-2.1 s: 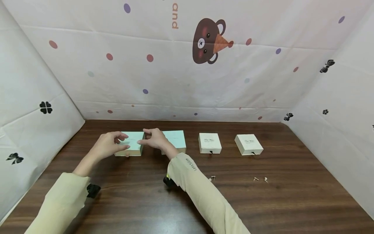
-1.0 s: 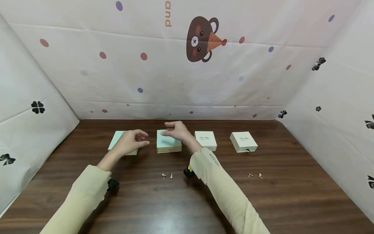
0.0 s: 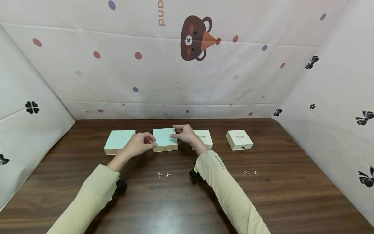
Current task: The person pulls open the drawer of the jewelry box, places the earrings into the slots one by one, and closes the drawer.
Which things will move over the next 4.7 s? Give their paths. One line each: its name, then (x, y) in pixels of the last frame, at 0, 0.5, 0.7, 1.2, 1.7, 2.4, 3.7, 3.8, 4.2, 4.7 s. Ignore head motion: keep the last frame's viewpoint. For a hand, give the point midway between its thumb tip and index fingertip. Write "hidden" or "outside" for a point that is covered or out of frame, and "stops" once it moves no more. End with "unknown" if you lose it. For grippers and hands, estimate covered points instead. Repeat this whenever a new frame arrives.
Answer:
left hand: (156, 145) (159, 149) (160, 150) (164, 152) (164, 152) (164, 153) (163, 157) (163, 158) (163, 160) (162, 162)

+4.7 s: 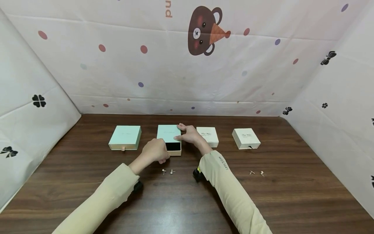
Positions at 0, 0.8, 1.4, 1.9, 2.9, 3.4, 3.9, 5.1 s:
small stud earring: (164, 171) (164, 171) (164, 171) (164, 171) hidden hidden hidden (163, 163)
left hand: (167, 160) (166, 164) (166, 167) (167, 169) (165, 176) (163, 173) (163, 172) (165, 167)

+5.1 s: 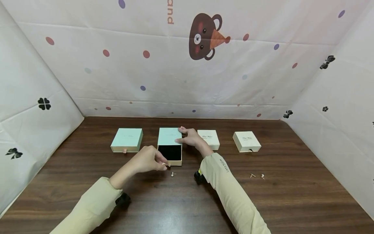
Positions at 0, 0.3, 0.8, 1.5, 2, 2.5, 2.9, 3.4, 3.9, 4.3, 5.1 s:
small stud earring: (164, 164) (163, 161) (162, 154) stops
left hand: (166, 169) (165, 165) (164, 157) (166, 154) (167, 154) (168, 155) (168, 156) (167, 155) (166, 156) (166, 157) (168, 160)

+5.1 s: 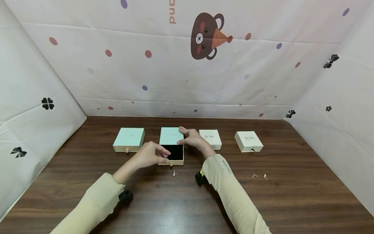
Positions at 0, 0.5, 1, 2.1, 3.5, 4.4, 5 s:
small stud earring: (174, 174) (174, 174) (174, 174) (175, 174) (175, 167) (172, 160) (172, 155)
left hand: (170, 160) (174, 169) (174, 175) (176, 178) (177, 171) (174, 163) (175, 158)

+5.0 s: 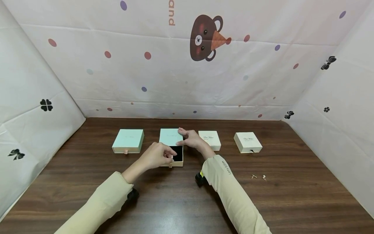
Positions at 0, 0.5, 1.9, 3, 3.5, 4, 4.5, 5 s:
small stud earring: (172, 157) (174, 153) (175, 151) stops
left hand: (175, 159) (176, 157) (177, 156) (176, 158) (173, 157) (166, 156) (160, 158) (159, 161)

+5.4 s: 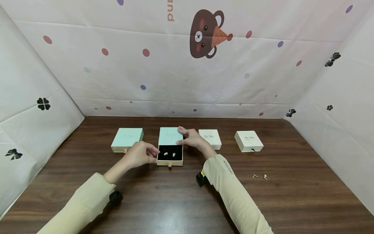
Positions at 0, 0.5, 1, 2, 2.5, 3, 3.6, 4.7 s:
mint green jewelry box with drawer: (170, 146) (171, 144) (171, 144) (171, 141) (171, 141) (170, 140) stops
left hand: (158, 159) (159, 157) (159, 154) (160, 150) (160, 149) (159, 146) (160, 145) (161, 144)

